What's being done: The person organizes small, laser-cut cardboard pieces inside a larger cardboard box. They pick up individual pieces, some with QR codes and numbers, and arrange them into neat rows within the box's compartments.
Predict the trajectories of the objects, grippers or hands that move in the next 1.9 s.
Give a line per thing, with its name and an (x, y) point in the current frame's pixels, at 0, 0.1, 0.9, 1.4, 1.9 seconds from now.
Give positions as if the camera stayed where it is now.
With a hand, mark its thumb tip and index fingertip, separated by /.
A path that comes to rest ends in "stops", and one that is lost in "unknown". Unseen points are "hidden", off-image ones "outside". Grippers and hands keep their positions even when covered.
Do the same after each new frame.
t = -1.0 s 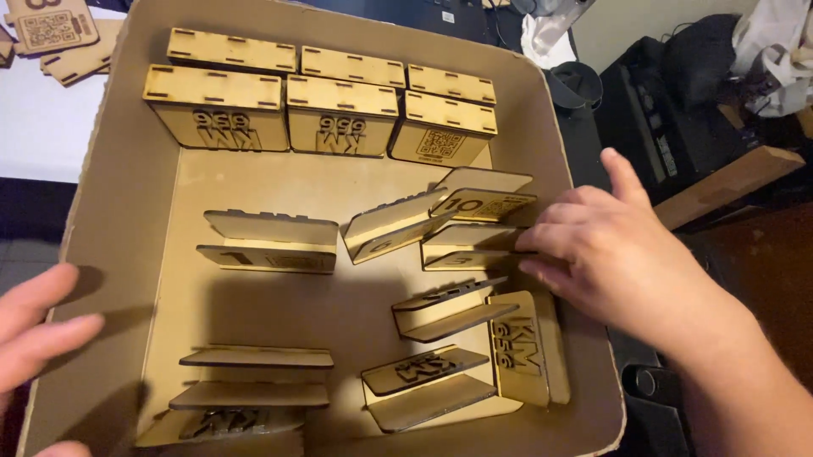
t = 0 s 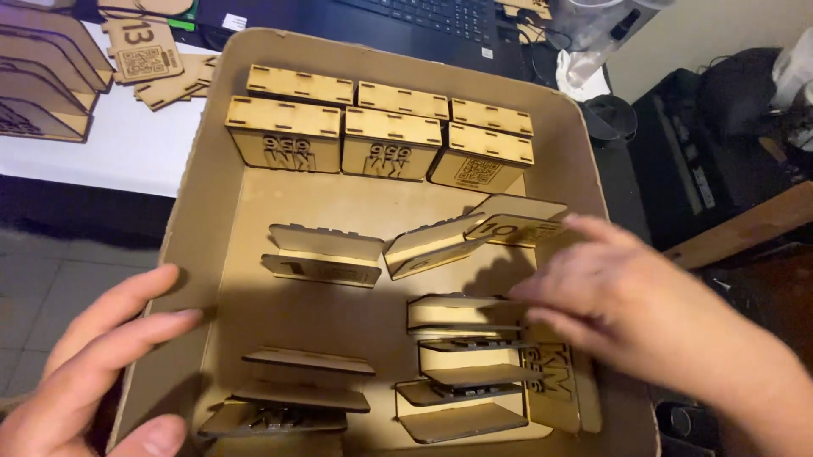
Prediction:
laser-cut stand numbered 10: (514, 221) (514, 221) (605, 248) (650, 288) (741, 292)
laser-cut stand numbered 6: (431, 246) (431, 246) (431, 246) (458, 245) (499, 234)
left hand: (180, 416)/(188, 320) (193, 414)/(199, 320) (254, 379)/(257, 259) (446, 278)/(417, 252) (525, 252)/(485, 256)
right hand: (531, 332)/(513, 315) (558, 271)/(536, 242) (630, 292)/(626, 292) (726, 339)/(705, 337) (794, 361)/(804, 341)

